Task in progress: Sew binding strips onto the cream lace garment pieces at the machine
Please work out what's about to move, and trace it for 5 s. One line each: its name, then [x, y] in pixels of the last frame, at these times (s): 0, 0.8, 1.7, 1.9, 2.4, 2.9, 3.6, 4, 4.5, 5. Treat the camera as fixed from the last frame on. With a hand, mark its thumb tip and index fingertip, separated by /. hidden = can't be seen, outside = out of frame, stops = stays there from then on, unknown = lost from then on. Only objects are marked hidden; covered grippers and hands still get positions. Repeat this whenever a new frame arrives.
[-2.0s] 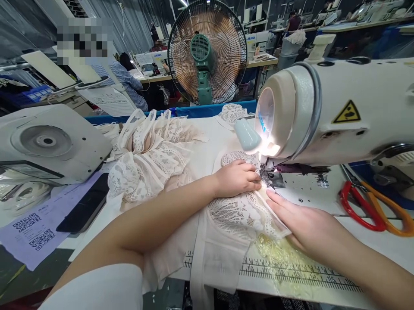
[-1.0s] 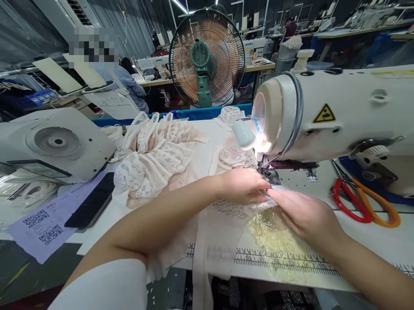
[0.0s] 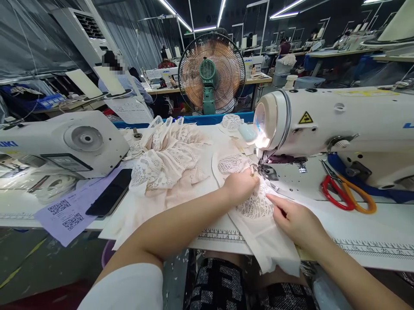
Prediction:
cream lace bra piece: [251, 205] [253, 198] [258, 188] [257, 186] [253, 173] [254, 165] [254, 164] [250, 161] [245, 160] [243, 155]
left hand: [253, 188]/[254, 184] [252, 181]/[252, 183] [251, 196]/[246, 181] [253, 205]/[244, 178] [246, 191]/[241, 167] [243, 178]/[239, 158] [241, 165]/[237, 152] [265, 196]/[265, 191] [262, 206]/[264, 196] [254, 190]/[257, 188]
right hand: [278, 207]/[264, 197] [280, 199]/[265, 193] [282, 213]/[267, 201] [281, 212]/[265, 200] [278, 199]/[261, 185] [273, 196]/[262, 188] [287, 211]/[280, 217] [286, 212]/[275, 213] [277, 205]/[266, 200] [267, 199]/[262, 185]

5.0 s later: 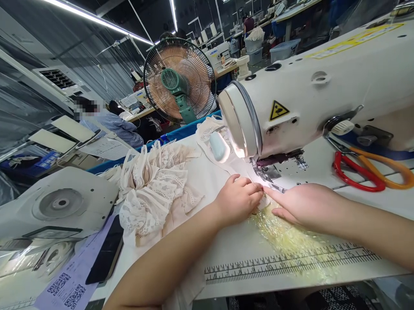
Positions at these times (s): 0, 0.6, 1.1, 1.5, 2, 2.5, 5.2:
cream lace bra piece: [230, 167] [227, 156] [231, 159] [235, 161] [240, 164] stops
cream lace bra piece: [144, 212] [144, 212] [144, 212] [144, 212] [150, 233] [130, 299] outside
left hand: [258, 202]/[261, 196] [247, 184]/[251, 184] unknown
right hand: [276, 208]/[267, 189] [269, 206]/[263, 187] [275, 208]/[266, 193] [278, 211]/[268, 198] [276, 210]/[269, 203] outside/[257, 302] outside

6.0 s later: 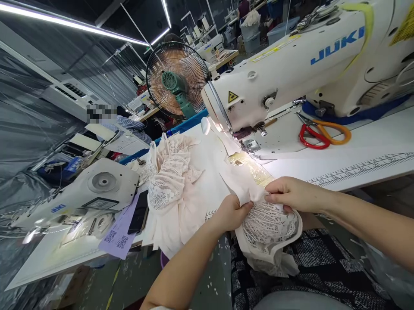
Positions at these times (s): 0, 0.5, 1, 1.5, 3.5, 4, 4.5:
cream lace bra piece: [267, 222] [289, 245] [271, 221] [270, 217] [277, 213] [278, 212] [273, 207]
left hand: [255, 203]/[260, 204] [270, 217]/[267, 213] [254, 195]/[251, 193] [254, 194]/[250, 191] [251, 171]/[243, 158] [252, 167]/[244, 157] [248, 164]/[244, 162]
right hand: [262, 202]/[278, 202] [295, 203]/[299, 206] [321, 199]/[316, 220] [301, 180]/[295, 182] unknown

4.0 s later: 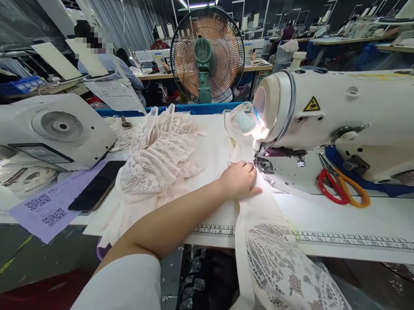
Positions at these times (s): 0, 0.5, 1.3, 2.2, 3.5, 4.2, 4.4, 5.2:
cream lace bra piece: [275, 254] [276, 249] [252, 224] [232, 215] [229, 224] [225, 216] [227, 213] [227, 199]
left hand: [262, 191]/[254, 174] [258, 185]/[252, 180] [277, 198]/[258, 198] [266, 188]/[256, 181] [263, 205]/[263, 191] [256, 201]/[264, 196] [256, 195]/[261, 194] [246, 171]/[251, 174]

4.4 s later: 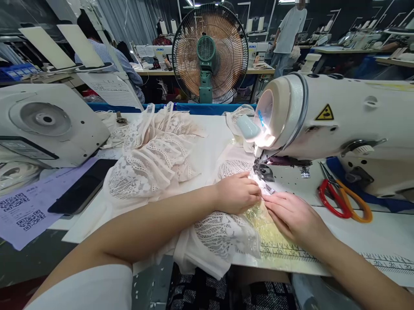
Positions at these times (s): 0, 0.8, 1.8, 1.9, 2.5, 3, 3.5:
cream lace bra piece: [223, 222] [224, 206] [221, 195] [220, 196] [237, 198] [241, 201] [244, 200]
left hand: [255, 205]/[260, 203] [245, 178]/[250, 181] [247, 186]/[244, 190] [251, 178]/[242, 184] [238, 177]/[244, 174] [241, 182]/[250, 178] [242, 177]/[250, 174]
right hand: [270, 211]/[261, 206] [271, 211]/[259, 203] [280, 208]/[269, 205] [279, 214]/[269, 206] [259, 202]/[252, 202] [265, 199]/[257, 198] [264, 197]/[259, 195]

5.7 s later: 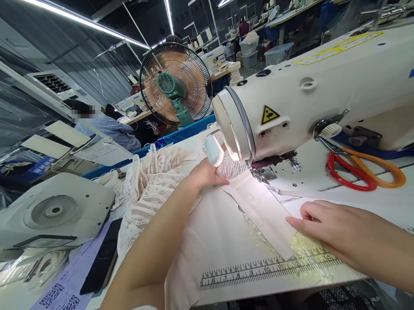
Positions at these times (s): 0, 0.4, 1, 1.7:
cream lace bra piece: [243, 183] [240, 179] [234, 173] [228, 167]
left hand: [228, 183]/[221, 161] [224, 172]/[220, 159] [262, 213]/[257, 203] [249, 190]/[249, 189]
right hand: [312, 229]/[303, 225] [302, 220]/[284, 217] [289, 212]/[266, 200] [268, 202]/[260, 185]

